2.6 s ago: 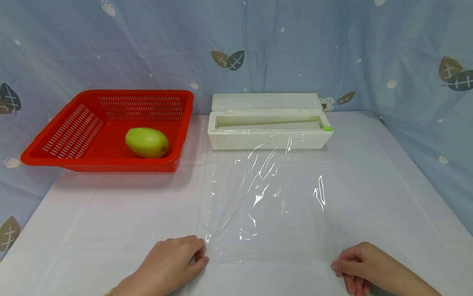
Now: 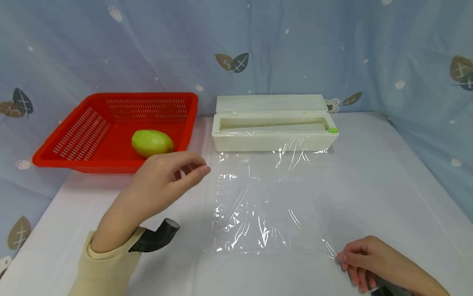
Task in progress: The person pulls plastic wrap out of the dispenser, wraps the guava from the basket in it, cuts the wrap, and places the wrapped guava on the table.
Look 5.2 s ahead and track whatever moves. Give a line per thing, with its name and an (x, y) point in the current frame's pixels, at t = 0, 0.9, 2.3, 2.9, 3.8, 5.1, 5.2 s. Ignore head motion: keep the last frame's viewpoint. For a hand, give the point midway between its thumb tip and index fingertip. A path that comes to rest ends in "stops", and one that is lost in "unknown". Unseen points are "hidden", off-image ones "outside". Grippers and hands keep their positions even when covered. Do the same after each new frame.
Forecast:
left hand: (204, 175) (159, 135) (160, 139) (161, 140) (155, 135) (162, 139) (162, 139)

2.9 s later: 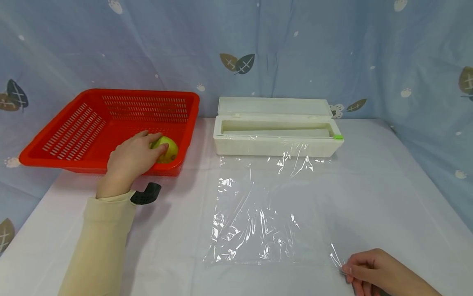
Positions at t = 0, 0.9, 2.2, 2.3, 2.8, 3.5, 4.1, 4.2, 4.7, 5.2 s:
green guava: (160, 149) (158, 147) (159, 146) (159, 146) (158, 145) (157, 131) (162, 122) (166, 122) (188, 129) (233, 157)
left hand: (161, 141) (154, 135) (161, 140) (161, 140) (159, 137) (148, 119) (149, 109) (154, 110) (179, 117) (228, 146)

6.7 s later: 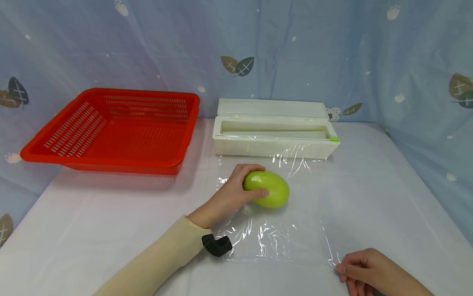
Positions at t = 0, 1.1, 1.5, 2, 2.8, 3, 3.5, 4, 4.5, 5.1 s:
clear plastic wrap sheet: (268, 209) (268, 208) (269, 209) (269, 208) (269, 209) (268, 209) (261, 205) (264, 195) (266, 191) (269, 189)
left hand: (266, 181) (268, 189) (272, 190) (271, 188) (272, 191) (272, 192) (271, 190) (273, 190) (272, 192) (266, 182)
right hand: (346, 281) (347, 280) (346, 280) (344, 280) (346, 279) (338, 273) (298, 236) (280, 194) (270, 174) (265, 171)

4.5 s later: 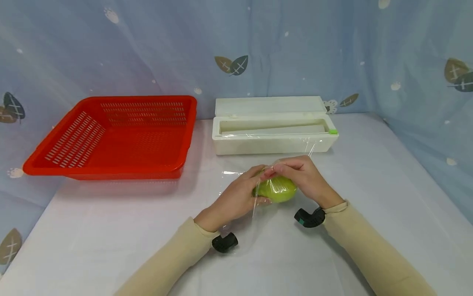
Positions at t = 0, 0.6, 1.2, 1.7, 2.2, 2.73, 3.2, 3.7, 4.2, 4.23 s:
green guava: (276, 187) (276, 187) (273, 185) (272, 183) (274, 183) (270, 181) (268, 181) (268, 176) stops
clear plastic wrap sheet: (268, 188) (270, 187) (268, 187) (267, 185) (269, 183) (266, 182) (263, 180) (261, 177) stops
left hand: (273, 189) (266, 180) (268, 182) (263, 187) (263, 187) (261, 187) (252, 173) (251, 211) (232, 191) (230, 190)
right hand: (270, 172) (265, 169) (263, 163) (269, 156) (269, 171) (268, 181) (264, 180) (265, 175) stops

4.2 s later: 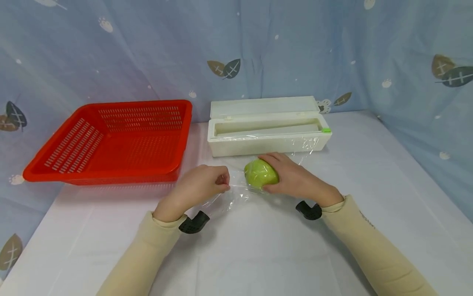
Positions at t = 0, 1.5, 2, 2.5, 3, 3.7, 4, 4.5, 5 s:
left hand: (225, 191) (212, 173) (228, 156) (246, 155) (255, 155) (255, 149) (256, 151) (251, 160) (249, 188)

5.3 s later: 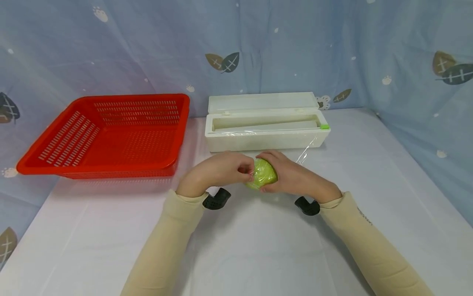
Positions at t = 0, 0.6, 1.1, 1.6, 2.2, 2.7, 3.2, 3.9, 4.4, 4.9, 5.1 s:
green guava: (262, 173) (260, 173) (259, 173) (258, 174) (259, 175) (261, 173) (262, 169) (262, 166) stops
clear plastic wrap sheet: (260, 167) (258, 167) (257, 167) (256, 168) (259, 168) (261, 167) (262, 162) (262, 159) stops
left hand: (249, 180) (246, 163) (237, 166) (235, 172) (242, 161) (258, 164) (255, 173) (254, 161) (271, 167) (268, 164) (267, 163)
right hand: (257, 175) (258, 175) (257, 174) (255, 176) (257, 176) (257, 172) (261, 165) (261, 159) (262, 159) (265, 151) (268, 148)

